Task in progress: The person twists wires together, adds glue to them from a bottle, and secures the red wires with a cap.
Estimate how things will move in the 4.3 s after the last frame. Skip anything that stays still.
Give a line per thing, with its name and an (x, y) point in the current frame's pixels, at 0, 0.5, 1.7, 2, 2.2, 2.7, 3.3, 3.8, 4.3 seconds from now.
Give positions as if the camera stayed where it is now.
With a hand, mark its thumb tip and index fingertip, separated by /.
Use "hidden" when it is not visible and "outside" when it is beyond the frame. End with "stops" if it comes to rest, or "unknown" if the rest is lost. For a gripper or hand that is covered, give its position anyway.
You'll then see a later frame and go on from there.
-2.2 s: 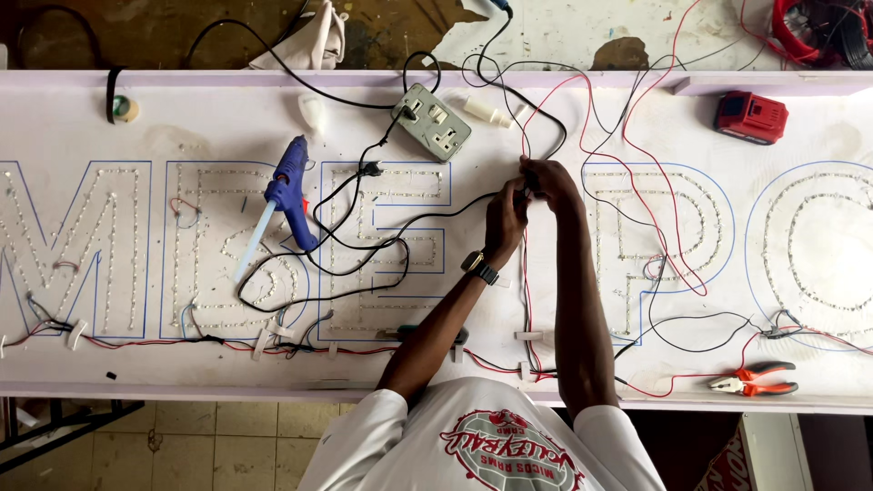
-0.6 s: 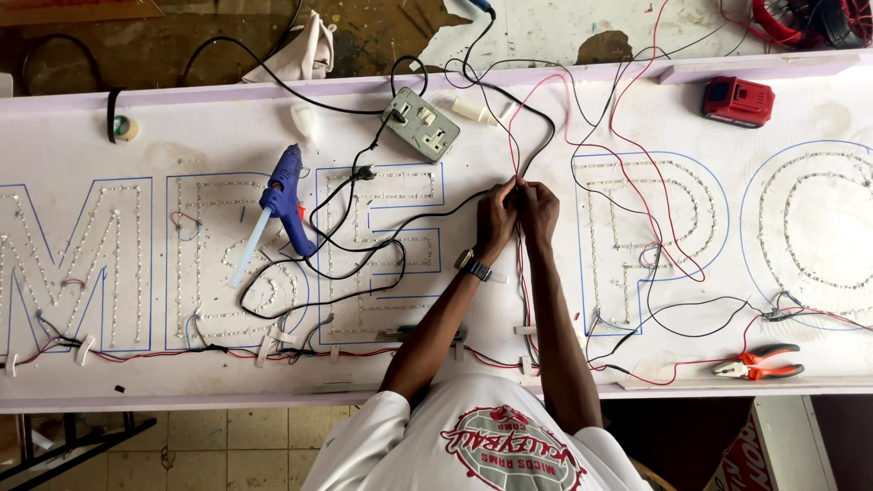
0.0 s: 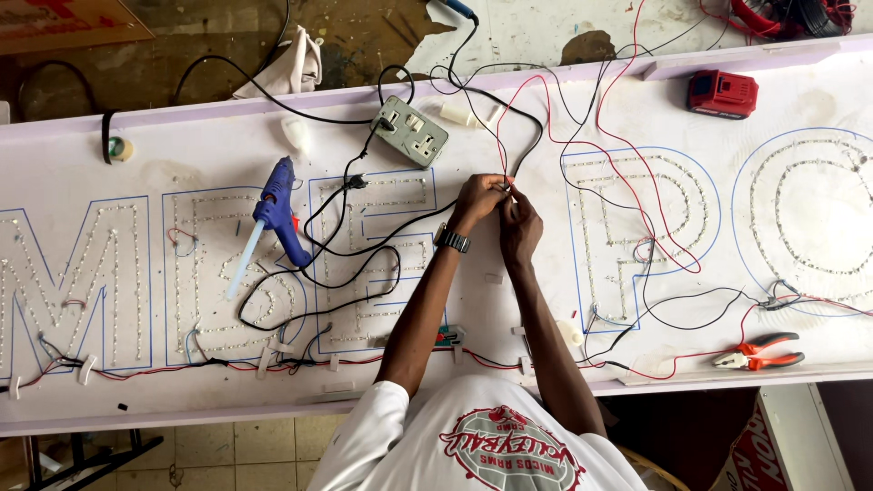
red and black wire pair: (509, 188) (503, 184) (503, 173) (502, 172) (503, 173) (500, 189) (499, 190) (501, 195) (500, 198)
left hand: (506, 194)/(513, 181) (506, 171)/(510, 181) (511, 131)/(505, 126) (516, 130)/(505, 125) (508, 147)/(496, 145) (506, 181)/(501, 166) (504, 178)/(500, 171) (512, 215)/(504, 184) (511, 215)/(504, 185)
right hand: (507, 196)/(509, 188) (505, 201)/(506, 191) (505, 205)/(502, 192) (503, 208)/(502, 187) (503, 207)/(503, 187) (504, 194)/(509, 195) (506, 220)/(511, 222) (504, 222)/(525, 226) (515, 273)/(524, 278)

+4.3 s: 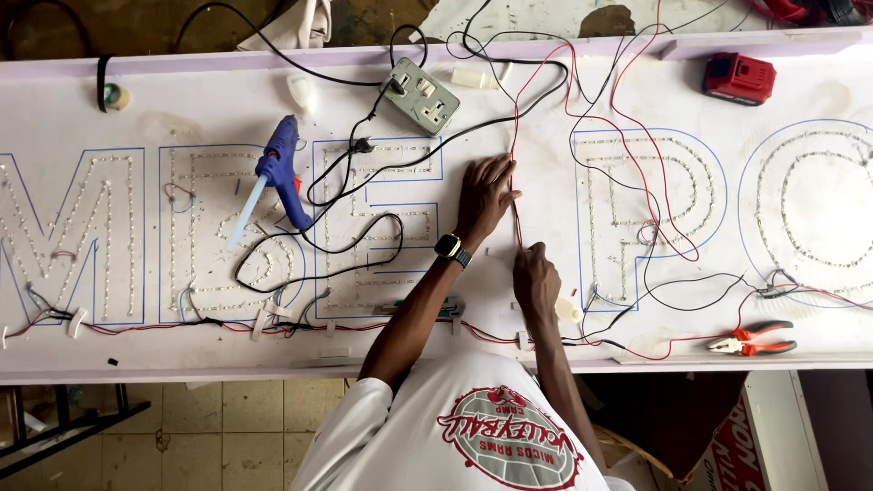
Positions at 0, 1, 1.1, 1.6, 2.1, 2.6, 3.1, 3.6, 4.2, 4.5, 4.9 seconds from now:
small translucent glue bottle: (569, 310) (569, 310) (569, 310) (569, 310) (569, 310) (569, 310) (569, 310) (547, 292) (548, 213) (553, 208) (546, 205)
left hand: (521, 193)/(516, 162) (529, 215)/(515, 160) (528, 222)/(513, 167) (529, 233)/(513, 164) (526, 231)/(513, 162) (519, 209)/(511, 164) (514, 192)/(514, 163) (515, 197)/(512, 164) (517, 192)/(525, 175) (503, 188)/(520, 174) (504, 192)/(521, 181)
right hand: (522, 251)/(530, 258) (520, 234)/(529, 243) (518, 233)/(529, 242) (549, 205)/(543, 212) (519, 210)/(524, 209) (515, 199)/(526, 198) (531, 212)/(538, 206) (541, 307)/(556, 284) (559, 202)/(554, 210) (549, 201)/(556, 212) (541, 199)/(554, 210)

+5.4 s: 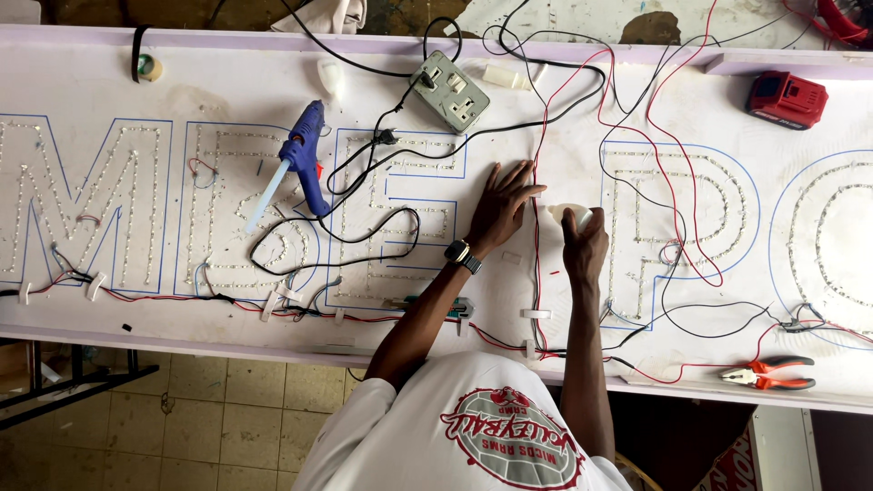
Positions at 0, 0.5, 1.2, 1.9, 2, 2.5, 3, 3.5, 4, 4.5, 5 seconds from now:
small translucent glue bottle: (570, 215) (568, 218) (558, 217) (560, 217) (576, 216) (581, 217) (597, 219) stops
left hand: (521, 199)/(545, 187) (525, 198)/(548, 184) (526, 185)/(547, 181) (526, 190)/(547, 182) (525, 189)/(546, 182) (530, 188)/(547, 180) (527, 178)/(539, 174) (537, 192)/(538, 193) (540, 194)/(538, 195) (538, 190)/(547, 188) (538, 207)/(548, 189)
right hand: (569, 209)/(582, 219) (560, 211)/(577, 219) (551, 211)/(565, 219) (555, 213)/(568, 219) (576, 207)/(586, 216) (577, 211)/(589, 221) (586, 228)/(614, 211) (593, 231)/(594, 233) (551, 196)/(551, 200) (543, 206)/(547, 212) (543, 208)/(547, 213)

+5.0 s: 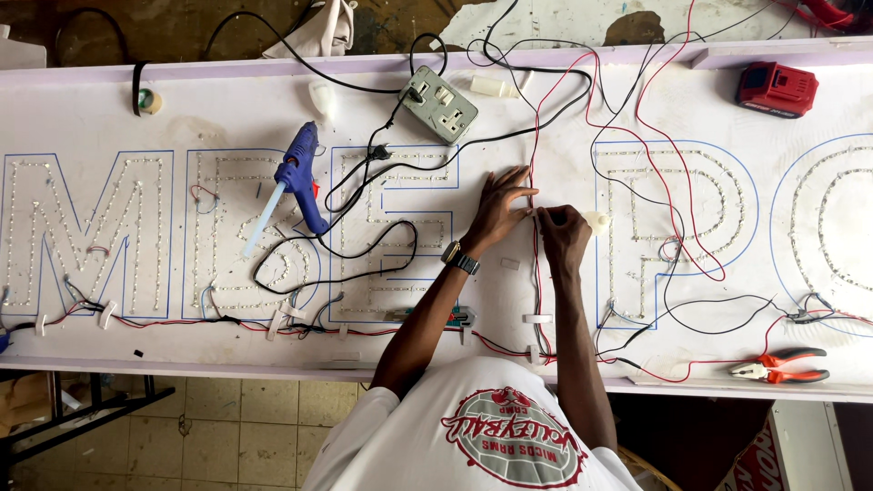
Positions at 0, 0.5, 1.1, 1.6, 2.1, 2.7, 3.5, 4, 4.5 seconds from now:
left hand: (533, 210)/(541, 191) (532, 212)/(540, 191) (529, 209)/(540, 192) (524, 203)/(538, 189) (526, 208)/(539, 192) (526, 214)/(537, 207) (519, 216)/(536, 208) stops
right hand: (537, 210)/(542, 215) (546, 219)/(543, 213) (536, 239)/(536, 212) (535, 233)/(536, 211) (529, 239)/(535, 214) (530, 239)/(536, 210) (513, 248)/(531, 214) (495, 278)/(495, 262) (471, 294)/(476, 290)

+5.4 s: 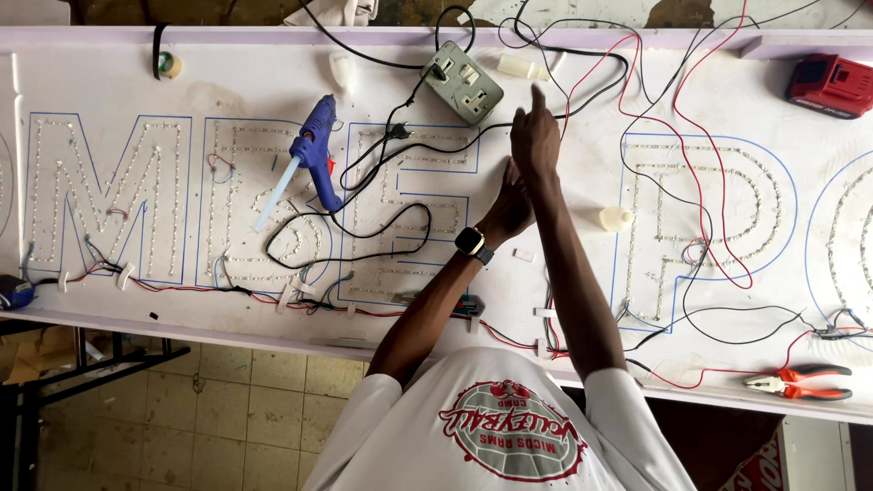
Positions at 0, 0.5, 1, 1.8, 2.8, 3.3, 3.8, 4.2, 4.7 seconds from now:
red and black wire pair: hidden hidden (563, 138) (553, 173) stops
small translucent glue bottle: (518, 67) (518, 67) (527, 85) hidden hidden hidden hidden hidden hidden
thin metal blade: (557, 61) (557, 61) (560, 67) (582, 205) (567, 209) (568, 208) (575, 200) (562, 207) hidden
left hand: (543, 195)/(554, 180) (543, 198)/(555, 180) (537, 204)/(556, 182) (551, 209)/(551, 205) (551, 208)/(551, 205) (553, 209)/(555, 206) (550, 209)/(551, 207) (538, 199)/(554, 206) (539, 193)/(555, 184)
right hand: (523, 112)/(533, 86) (531, 106)/(536, 80) (530, 84)/(537, 80) (601, 206)/(576, 236) (579, 210)/(572, 242) (589, 202)/(582, 241) (588, 201)/(578, 238) (572, 203)/(565, 241) (546, 213)/(544, 243)

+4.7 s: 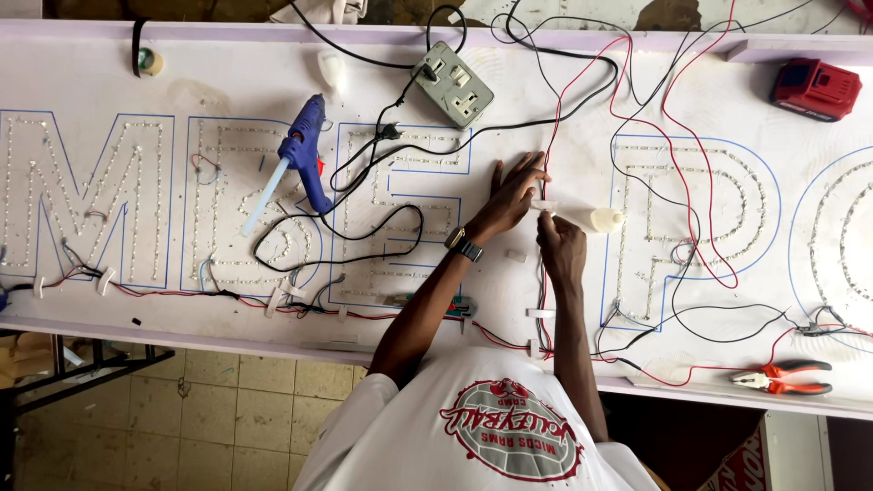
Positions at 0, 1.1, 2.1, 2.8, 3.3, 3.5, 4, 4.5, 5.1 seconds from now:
red and black wire pair: (546, 169) (556, 102) (575, 75) (577, 84) (578, 87) (579, 86) (563, 80) (550, 154) (549, 146)
black soldering iron power cord: (615, 67) (615, 67) (525, 61) (496, 34) outside outside stops
left hand: (533, 191)/(549, 182) (553, 105)/(561, 96) (520, 82)/(513, 59) (464, 37)/(474, 50) (371, 26)/(376, 15) (387, 5)/(331, 30) (570, 89)/(556, 87) (547, 80)/(552, 85) (542, 85)/(549, 75)
right hand: (541, 211)/(538, 241) (535, 161)/(551, 114) (540, 90)/(558, 83) (556, 113)/(564, 92) (572, 94)/(569, 91) (572, 93)/(567, 91) (545, 95)/(553, 86) (592, 71)/(591, 27) (594, 40)/(590, 55)

